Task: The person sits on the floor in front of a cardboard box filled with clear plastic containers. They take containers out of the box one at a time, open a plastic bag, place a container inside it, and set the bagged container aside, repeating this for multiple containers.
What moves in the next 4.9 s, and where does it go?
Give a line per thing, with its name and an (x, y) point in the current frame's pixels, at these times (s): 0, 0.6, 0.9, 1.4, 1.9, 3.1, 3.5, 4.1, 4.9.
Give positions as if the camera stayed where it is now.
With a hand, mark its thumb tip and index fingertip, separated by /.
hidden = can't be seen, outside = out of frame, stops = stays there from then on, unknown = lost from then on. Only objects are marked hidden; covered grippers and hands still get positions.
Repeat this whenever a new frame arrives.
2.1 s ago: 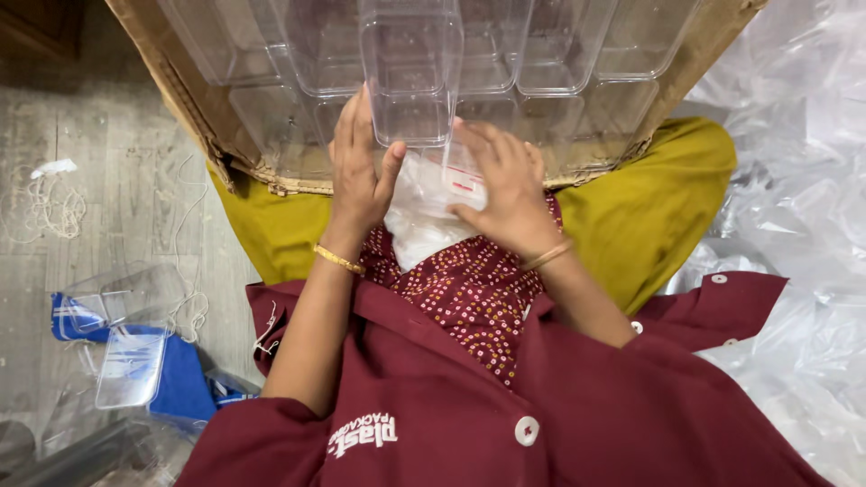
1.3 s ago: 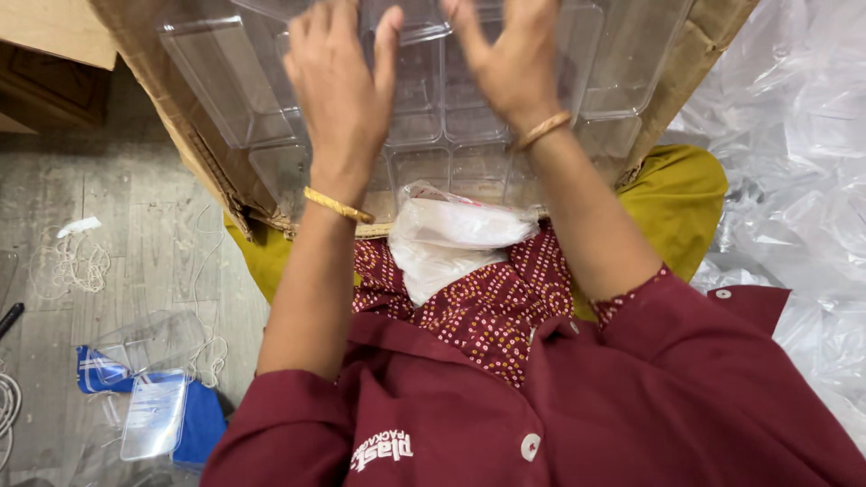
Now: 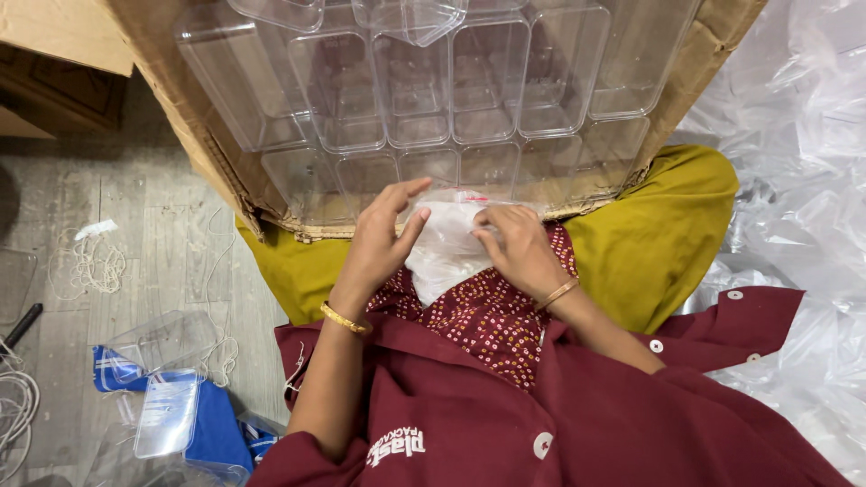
clear plastic container: (417, 16) (417, 16) (417, 16) (417, 16) (417, 16) hidden outside (458, 18) (443, 112)
bunch of thin plastic bags: (453, 223) (476, 170) (476, 140) (482, 120) (476, 133) (402, 29) (408, 63) (415, 130) (375, 191)
thin clear plastic bag: hidden hidden hidden hidden hidden (453, 12) (452, 37) (457, 112) (444, 139)
left hand: (427, 214)/(426, 181) (458, 171)/(458, 158) (433, 144)/(435, 119) (458, 93)/(460, 62) (449, 57)/(428, 61) outside outside (399, 18)/outside (393, 63)/(395, 59)
right hand: (477, 234)/(481, 224) (492, 133)/(497, 112) (481, 111)/(492, 104) (513, 80)/(513, 68) (524, 56)/(514, 41) unknown

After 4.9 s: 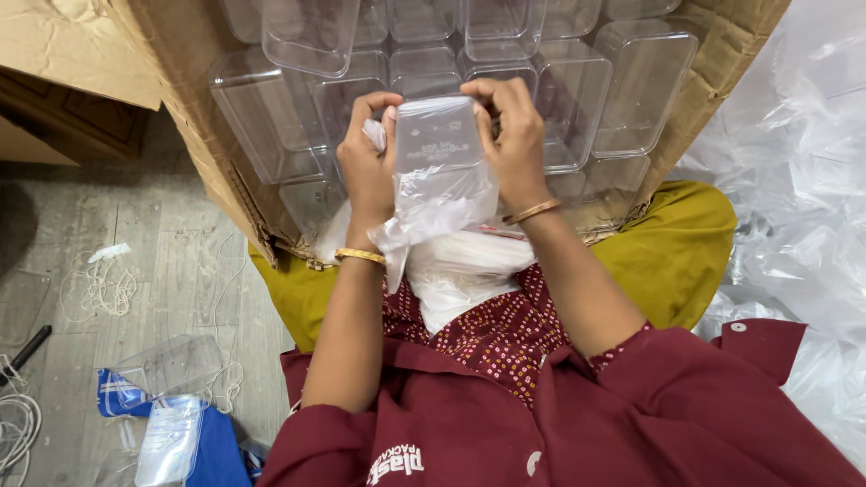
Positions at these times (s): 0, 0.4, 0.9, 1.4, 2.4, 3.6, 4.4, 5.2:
clear plastic container: (440, 152) (472, 270) (567, 276) hidden hidden hidden hidden hidden
clear plastic container: (568, 106) (568, 106) (568, 106) (568, 106) (568, 106) (510, 150) (797, 65) hidden
bunch of thin plastic bags: (372, 223) (363, 222) (419, 237) (453, 231) (485, 221) (439, 242) (487, 239) (512, 244)
thin clear plastic bag: (440, 176) (461, 282) (566, 271) hidden hidden hidden hidden hidden
thin clear plastic bag: hidden hidden hidden hidden (522, 193) (516, 180) (794, 67) hidden
left hand: (394, 106)/(396, 102) (485, 143)/(483, 134) (511, 159)/(511, 142) (467, 140)/(492, 144) (464, 125)/(461, 143) (474, 77)/(469, 79) (514, 119)/(538, 142) (540, 170)/(533, 165)
right hand: (477, 107)/(473, 91) (534, 193)/(486, 183) (685, 244)/(660, 218) (753, 97)/(742, 89) (643, 191)/(628, 158) (544, 87)/(521, 89) (842, 100)/(814, 88) (575, 193)/(582, 176)

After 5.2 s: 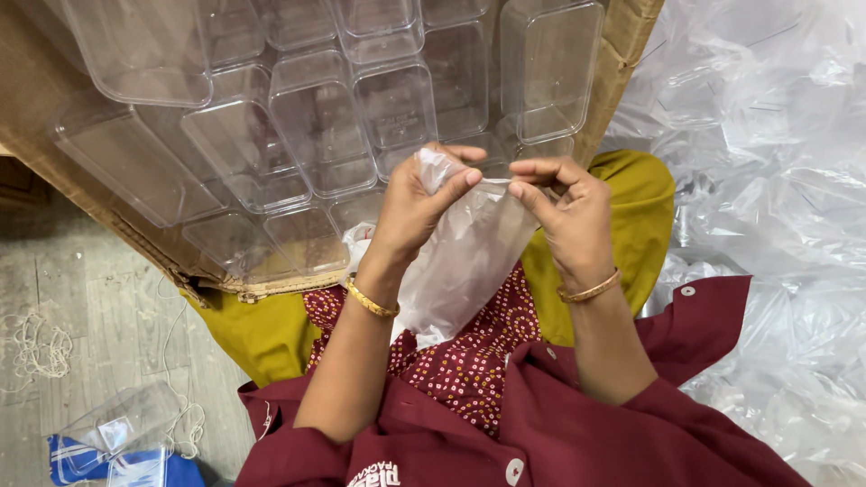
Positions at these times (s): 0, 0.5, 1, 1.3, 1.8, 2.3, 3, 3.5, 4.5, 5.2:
clear plastic container: (551, 70) (551, 70) (551, 70) (551, 70) (559, 54) (597, 88) (564, 192) (527, 270) hidden hidden
bunch of thin plastic bags: (460, 250) (467, 245) (468, 248) (477, 248) (482, 187) (496, 215) (491, 227) (491, 243) (493, 279) (494, 251)
thin clear plastic bag: hidden hidden hidden (493, 228) (546, 108) (566, 146) (559, 201) (524, 269) hidden hidden
left hand: (473, 174)/(467, 169) (475, 177)/(478, 155) (480, 174)/(472, 177) (465, 155)/(470, 176) (513, 17)/(497, 0) (546, 89)/(550, 35) (524, 128)/(528, 110) (558, 130)/(559, 121) (523, 187)/(536, 168) (505, 169)/(484, 172)
right hand: (515, 190)/(519, 171) (520, 181)/(516, 162) (529, 170)/(514, 156) (562, 169)/(542, 187) (617, 15)/outside (654, 102)/(657, 73) (582, 147)/(582, 142) (610, 191)/(559, 179) (548, 193)/(541, 184) (584, 155)/(577, 129)

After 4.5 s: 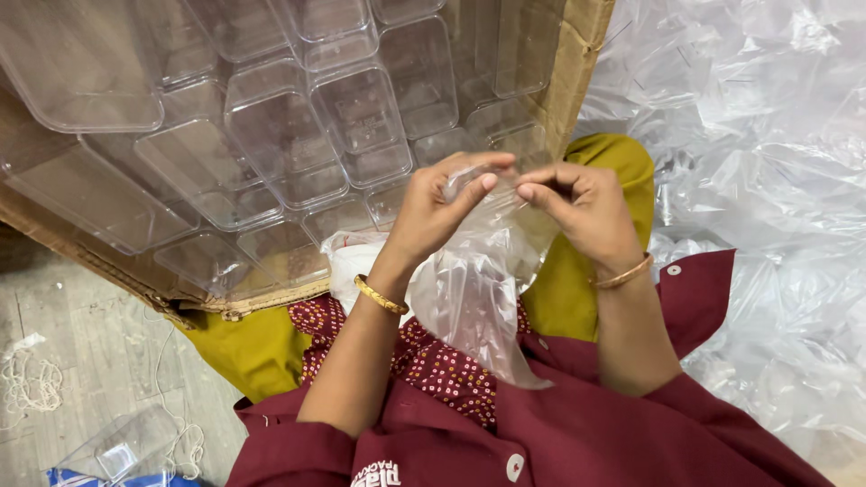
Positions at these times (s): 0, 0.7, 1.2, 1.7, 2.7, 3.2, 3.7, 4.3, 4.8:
clear plastic container: (514, 135) (514, 135) (543, 191) (489, 209) hidden hidden hidden hidden hidden
clear plastic container: (447, 146) (447, 146) (447, 146) (447, 146) (447, 146) (447, 146) (447, 146) (447, 146) (457, 188)
bunch of thin plastic bags: (474, 277) (474, 247) (484, 260) (453, 269) (469, 247) (459, 249) (456, 247) (454, 262) (454, 279)
thin clear plastic bag: hidden (530, 233) (544, 239) (492, 228) hidden hidden hidden hidden hidden
left hand: (494, 182)/(507, 161) (478, 164)/(458, 169) (497, 170)/(502, 141) (442, 153)/(445, 146) (484, 169)/(497, 153) (450, 164)/(470, 154) (443, 183)/(455, 170) (417, 193)/(407, 209) (431, 193)/(429, 155)
right hand: (521, 186)/(514, 176) (556, 143)/(546, 117) (590, 176)/(589, 155) (508, 161)/(508, 146) unknown

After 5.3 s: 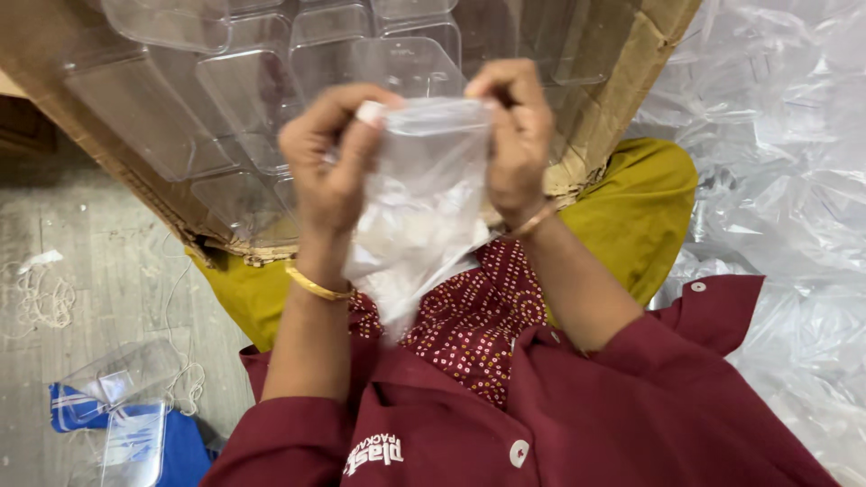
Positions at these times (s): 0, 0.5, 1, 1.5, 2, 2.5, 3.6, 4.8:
clear plastic container: (422, 115) (404, 152) (488, 253) outside (780, 191) stops
clear plastic container: hidden hidden hidden hidden hidden hidden (452, 186) outside
bunch of thin plastic bags: (395, 264) (375, 275) (382, 270) (407, 263) (427, 253) (465, 245) (463, 222) outside
thin clear plastic bag: (422, 196) (401, 196) (481, 246) outside (780, 191) stops
left hand: (371, 116)/(385, 105) (340, 79)/(343, 94) (421, 124)/(423, 132) (462, 160)/(481, 141) (447, 136)/(480, 128) (455, 169)/(460, 183) (403, 130)/(421, 125) (466, 166)/(464, 137)
right hand: (493, 107)/(483, 100) (445, 68)/(428, 74) (586, 155)/(532, 151) outside (471, 196)/(470, 169) (509, 181)/(500, 173) (506, 120)/(500, 116) outside

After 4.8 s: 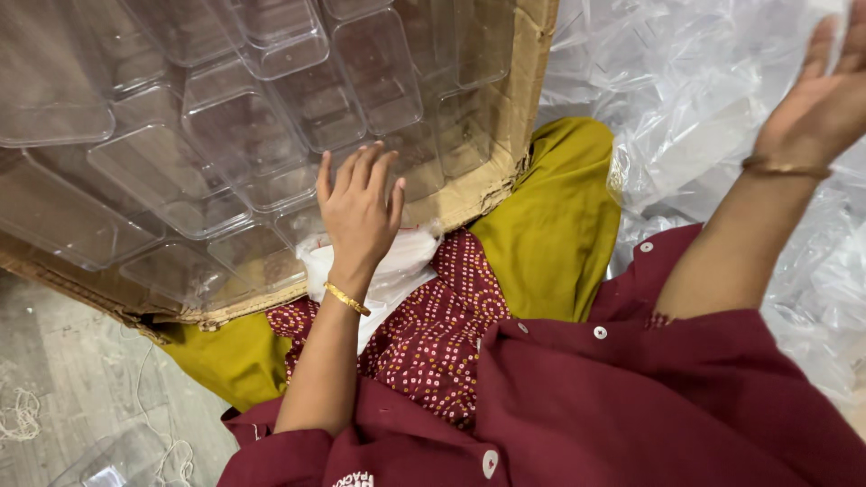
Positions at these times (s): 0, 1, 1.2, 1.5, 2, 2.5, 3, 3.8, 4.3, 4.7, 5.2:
thin clear plastic bag: hidden hidden hidden hidden hidden hidden (379, 248) (370, 228) stops
left hand: (400, 181)/(391, 154) (403, 182)/(394, 156) (405, 182)/(395, 154) (354, 178)/(356, 150) (354, 261)/(353, 239) (370, 291)/(359, 287) (377, 224)/(369, 204) (361, 185)/(354, 181) (315, 192)/(320, 193) (331, 183)/(335, 182) (322, 186)/(336, 173)

